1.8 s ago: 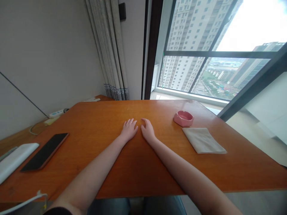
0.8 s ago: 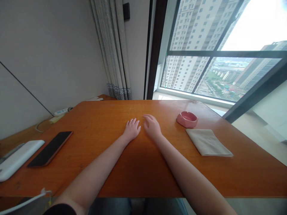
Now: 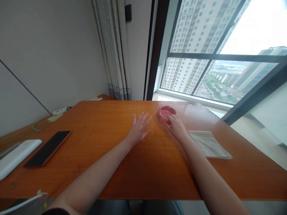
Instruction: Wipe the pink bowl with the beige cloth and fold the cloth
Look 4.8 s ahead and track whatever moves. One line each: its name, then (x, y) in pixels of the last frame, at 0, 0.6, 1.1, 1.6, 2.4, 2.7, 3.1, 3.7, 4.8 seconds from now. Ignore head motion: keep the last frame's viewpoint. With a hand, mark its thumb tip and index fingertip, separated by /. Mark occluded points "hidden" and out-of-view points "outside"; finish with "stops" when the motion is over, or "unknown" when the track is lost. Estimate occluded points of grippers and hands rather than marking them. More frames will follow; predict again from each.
pink faceted bowl: (166, 114) (109, 112) (95, 116) (96, 118) stops
beige cloth: (208, 145) (208, 145) (208, 145) (200, 142) (121, 137) (80, 144) stops
left hand: (149, 130)/(150, 118) (119, 117)/(115, 116) (106, 120)/(101, 119) (114, 113)/(111, 107) (131, 147)/(128, 148) (95, 144)/(92, 148) (112, 134)/(108, 135) (145, 125)/(146, 121) (136, 118)/(136, 112)
right hand: (164, 122)/(165, 123) (162, 122)/(162, 114) (168, 120)/(165, 118) (181, 128)/(182, 130) (161, 125)/(158, 123) (160, 126)/(156, 125) (152, 125)/(153, 122) (147, 125)/(143, 121) (147, 125)/(143, 122)

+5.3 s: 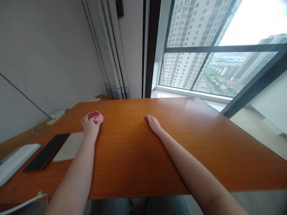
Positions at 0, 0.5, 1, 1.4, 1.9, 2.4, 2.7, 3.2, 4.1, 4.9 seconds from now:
pink faceted bowl: (111, 119) (139, 119) (144, 124) (145, 126) (145, 126) (145, 126) (145, 126) (141, 125) (136, 118) (136, 117)
beige cloth: (73, 146) (73, 146) (73, 146) (73, 146) (87, 144) (130, 121) (144, 113) (145, 121) (140, 123) (141, 123)
right hand: (147, 115)/(143, 119) (154, 111)/(149, 112) (149, 118)/(145, 115) (149, 118)/(145, 115) (149, 118)/(145, 115) (152, 111)/(148, 113) (157, 103)/(144, 109) (143, 130)/(144, 130) (137, 129)/(135, 124) (140, 127)/(137, 126)

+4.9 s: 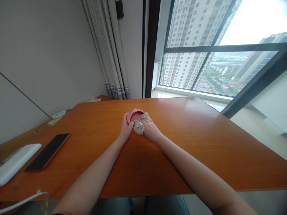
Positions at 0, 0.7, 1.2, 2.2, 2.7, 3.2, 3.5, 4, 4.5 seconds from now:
left hand: (133, 122)/(132, 114) (136, 122)/(134, 113) (136, 121)/(133, 116) (136, 120)/(133, 119) (141, 123)/(135, 119) (139, 122)/(135, 119) (138, 122)/(134, 121) (136, 122)/(134, 118) (135, 120)/(133, 116)

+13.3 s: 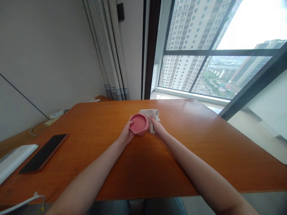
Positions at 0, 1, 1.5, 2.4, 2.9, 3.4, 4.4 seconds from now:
pink faceted bowl: (139, 124) (139, 123) (138, 122) (137, 124) (130, 118) (146, 122) (186, 117)
beige cloth: (151, 118) (153, 122) (152, 123) (151, 123) (142, 135) stops
left hand: (134, 121)/(137, 118) (136, 122)/(133, 118) (134, 119)/(136, 118) (132, 119)/(133, 117) (123, 118)/(124, 116) (137, 122)/(139, 120) (145, 142)/(151, 139)
right hand: (149, 116)/(147, 116) (149, 117)/(148, 117) (147, 118)/(146, 118) (147, 119)/(146, 118) (148, 120)/(152, 126) (153, 117)/(150, 112) (197, 116)/(195, 114)

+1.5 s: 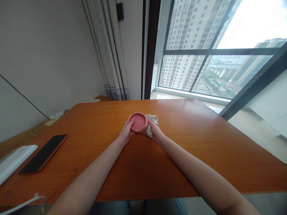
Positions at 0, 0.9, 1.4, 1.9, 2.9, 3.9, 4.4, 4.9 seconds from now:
pink faceted bowl: (138, 122) (137, 124) (130, 118) (146, 122) (187, 117) stops
beige cloth: (152, 124) (151, 123) (142, 136) (142, 136) (140, 134) (141, 122) stops
left hand: (134, 119)/(136, 118) (132, 119)/(133, 117) (123, 118)/(124, 116) (137, 122)/(140, 120) (145, 142)/(151, 140) (133, 125)/(134, 123) (132, 129)/(135, 129) (129, 129)/(132, 130)
right hand: (148, 118)/(146, 118) (147, 119)/(146, 118) (149, 120)/(152, 126) (153, 117)/(150, 112) (197, 116)/(196, 114) (148, 128)/(148, 123) (152, 129)/(151, 128) (156, 129)/(153, 129)

